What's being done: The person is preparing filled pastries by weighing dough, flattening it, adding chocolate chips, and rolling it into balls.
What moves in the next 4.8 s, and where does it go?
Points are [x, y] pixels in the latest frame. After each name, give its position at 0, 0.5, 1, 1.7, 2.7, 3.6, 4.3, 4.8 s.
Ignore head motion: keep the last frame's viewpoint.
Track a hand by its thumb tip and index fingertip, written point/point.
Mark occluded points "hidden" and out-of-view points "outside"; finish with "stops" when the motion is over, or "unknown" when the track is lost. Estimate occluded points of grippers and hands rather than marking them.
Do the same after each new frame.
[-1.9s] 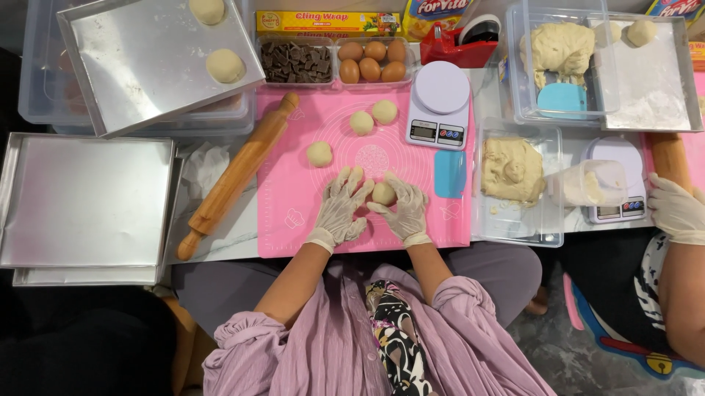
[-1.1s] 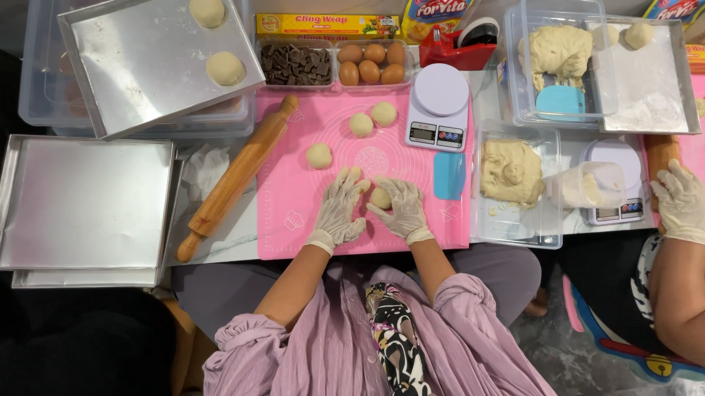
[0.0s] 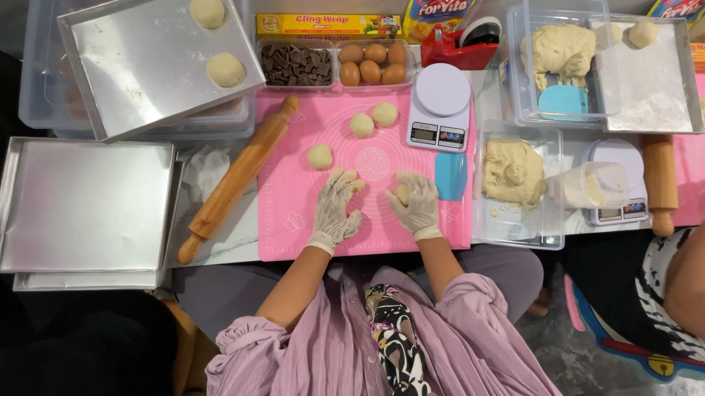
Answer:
pale round dough ball: [404, 194] [391, 197] [392, 194] [388, 196] stops
left hand: [358, 215]/[363, 183] [376, 221]/[381, 182] [375, 225]/[379, 188] [376, 227]/[376, 184] stops
right hand: [385, 194]/[398, 175] [376, 213]/[405, 172] [381, 212]/[414, 178] [377, 213]/[397, 175] [374, 206]/[401, 168] [370, 207]/[392, 169] [376, 208]/[396, 166] [369, 216]/[383, 183]

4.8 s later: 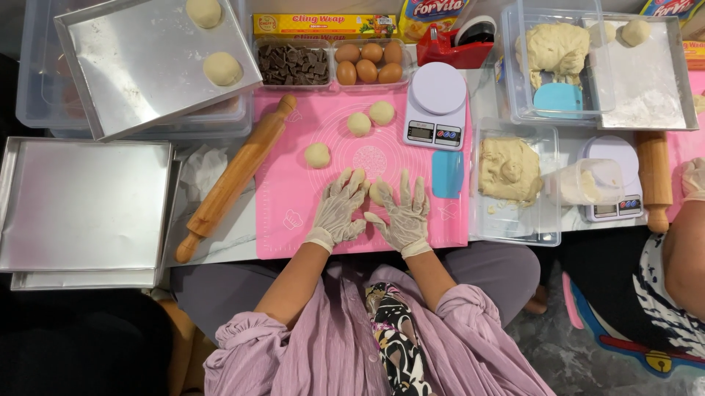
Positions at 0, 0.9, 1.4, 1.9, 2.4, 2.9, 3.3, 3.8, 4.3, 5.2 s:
pale round dough ball: [380, 192] [380, 193] [380, 193] [379, 192] [371, 206] [387, 201] [403, 193] [391, 188] [379, 199] [388, 193]
left hand: [367, 226]/[369, 182] [367, 227]/[370, 182] [367, 226]/[368, 179] [370, 218]/[368, 174] [331, 205]/[323, 174] [327, 208]/[317, 175] stops
right hand: [364, 214]/[379, 182] [369, 213]/[383, 176] [370, 216]/[394, 175] [370, 207]/[377, 172] [353, 214]/[350, 200] [370, 202]/[376, 191] [389, 188]/[390, 186] [373, 184]/[377, 181] [368, 202]/[367, 197] [369, 207]/[391, 162]

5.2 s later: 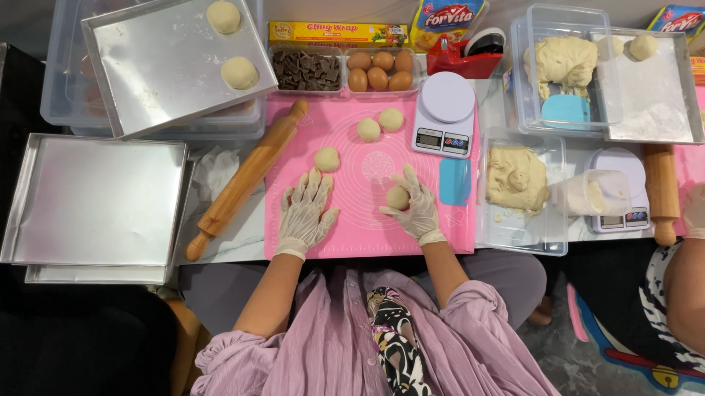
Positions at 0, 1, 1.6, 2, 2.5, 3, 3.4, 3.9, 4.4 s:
right hand: [378, 211]/[402, 167] [384, 214]/[416, 175] [378, 221]/[390, 189] [386, 219]/[399, 187] [385, 214]/[413, 172] [390, 215]/[411, 180] [394, 214]/[409, 175] [386, 219]/[426, 187] [381, 213]/[411, 176]

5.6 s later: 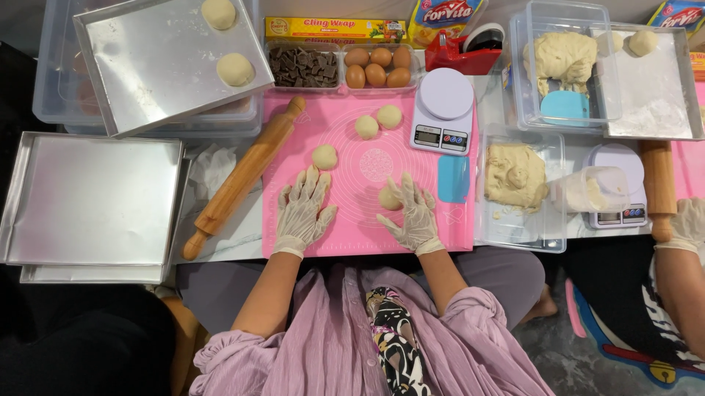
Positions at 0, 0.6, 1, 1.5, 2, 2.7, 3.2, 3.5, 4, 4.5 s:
left hand: [334, 209]/[326, 176] [334, 209]/[327, 177] [334, 208]/[327, 176] [334, 208]/[326, 176] [334, 209]/[326, 176] [334, 209]/[327, 177] [334, 207]/[327, 176] [338, 203]/[329, 174] [368, 216]/[373, 185] [375, 219]/[385, 192]
right hand: [377, 217]/[391, 177] [374, 223]/[388, 184] [375, 212]/[413, 166] [376, 220]/[378, 186] [378, 215]/[394, 176] [377, 217]/[400, 177] [370, 209]/[392, 174] [384, 215]/[414, 185] [379, 217]/[397, 178] [379, 215]/[394, 178]

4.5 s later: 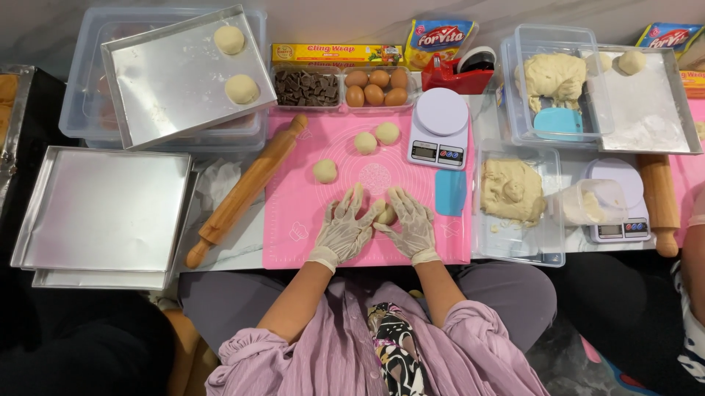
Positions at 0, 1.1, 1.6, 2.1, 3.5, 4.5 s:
left hand: [371, 230]/[380, 204] [369, 234]/[374, 201] [370, 240]/[374, 200] [371, 241]/[375, 197] [361, 237]/[368, 203] [365, 233]/[365, 196]

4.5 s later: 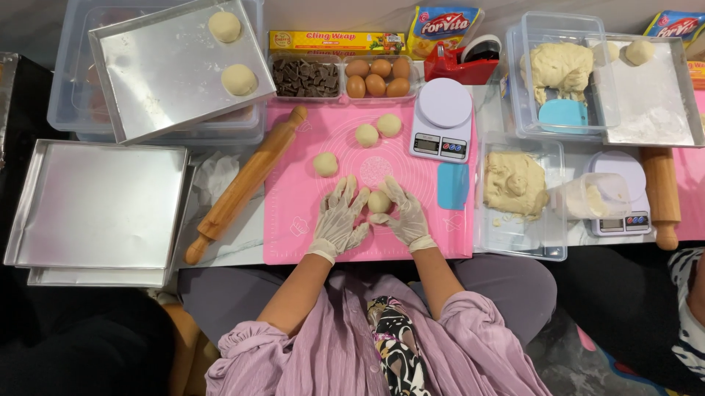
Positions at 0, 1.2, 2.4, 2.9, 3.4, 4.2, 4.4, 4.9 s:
pale round dough ball: [379, 202] [379, 203] [379, 203] [375, 199] [379, 213] [383, 224] [382, 222] [370, 204]
left hand: [367, 228]/[366, 190] [370, 222]/[365, 192] [369, 223]/[368, 191] [351, 210]/[350, 182] [343, 196]/[354, 195] [372, 210]/[379, 214] [367, 204]/[383, 211] [350, 198]/[366, 193]
right hand: [369, 221]/[387, 177] [373, 225]/[384, 189] [367, 226]/[395, 191] [360, 224]/[359, 184] [371, 229]/[367, 195] [377, 237]/[373, 209] [376, 236]/[374, 207] [368, 236]/[393, 181]

